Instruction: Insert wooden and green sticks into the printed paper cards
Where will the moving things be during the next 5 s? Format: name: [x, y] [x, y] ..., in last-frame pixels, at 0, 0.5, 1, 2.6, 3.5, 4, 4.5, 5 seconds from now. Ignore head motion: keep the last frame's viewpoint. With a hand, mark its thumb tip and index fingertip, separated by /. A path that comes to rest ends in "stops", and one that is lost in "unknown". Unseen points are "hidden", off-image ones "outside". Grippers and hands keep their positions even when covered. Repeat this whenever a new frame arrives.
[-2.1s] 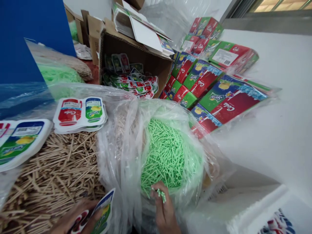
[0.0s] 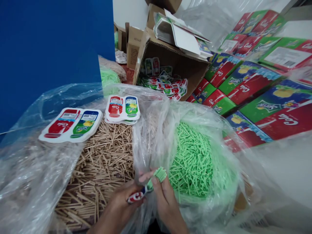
printed Cola and Sprite card: [140, 194] [131, 196] [113, 193] [115, 111] hidden hidden hidden hidden
stack of printed cards: [122, 109] [122, 109] [122, 109] [114, 116] [72, 97] [50, 114] [50, 114] [45, 99]
left hand: [143, 194]/[149, 192] [140, 202]/[140, 196] [113, 189]/[117, 176] unknown
right hand: [154, 177]/[143, 178] [150, 196]/[143, 179] [115, 200]/[113, 186] [120, 99]/[121, 99] [80, 104]/[101, 92] [53, 134]/[74, 101] [55, 136]/[81, 95] [48, 111]/[66, 91]

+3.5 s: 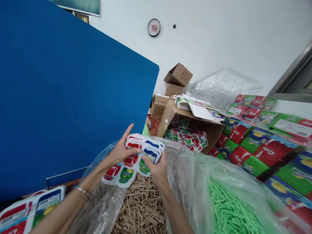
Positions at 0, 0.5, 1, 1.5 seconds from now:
stack of printed cards: [144, 152] [125, 161] [123, 159] [129, 152]
left hand: [141, 148]/[133, 125] [119, 168]/[118, 139] [119, 164]/[121, 144] [129, 156]/[129, 153]
right hand: [144, 156]/[153, 147] [123, 176]/[134, 151] [120, 177]/[137, 146] [132, 161]/[136, 146]

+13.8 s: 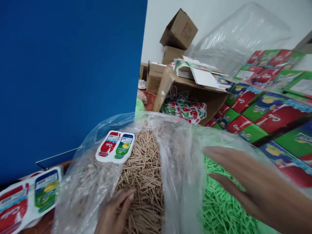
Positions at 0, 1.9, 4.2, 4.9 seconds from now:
printed Cola and Sprite card: [116, 146] [110, 145] outside outside
left hand: [133, 197]/[139, 192] [107, 136]/[103, 142] outside outside

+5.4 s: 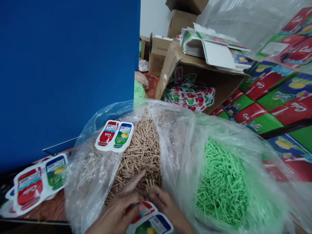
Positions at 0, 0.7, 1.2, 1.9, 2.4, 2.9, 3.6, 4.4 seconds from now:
printed Cola and Sprite card: [149, 220] [134, 207] [135, 210] [138, 213] [140, 215] [140, 223] [140, 223] [133, 219]
bunch of wooden sticks: [152, 188] [163, 182] [164, 187] [162, 193] [164, 188] [152, 183] [146, 184] hidden
left hand: [141, 205]/[146, 210] [130, 188]/[130, 191] unknown
right hand: [149, 191]/[145, 199] [162, 181]/[156, 190] [163, 188]/[156, 190] [161, 193]/[154, 192] [164, 189]/[155, 192] [152, 179]/[146, 183] [143, 186]/[135, 189] [134, 229]/[133, 196]

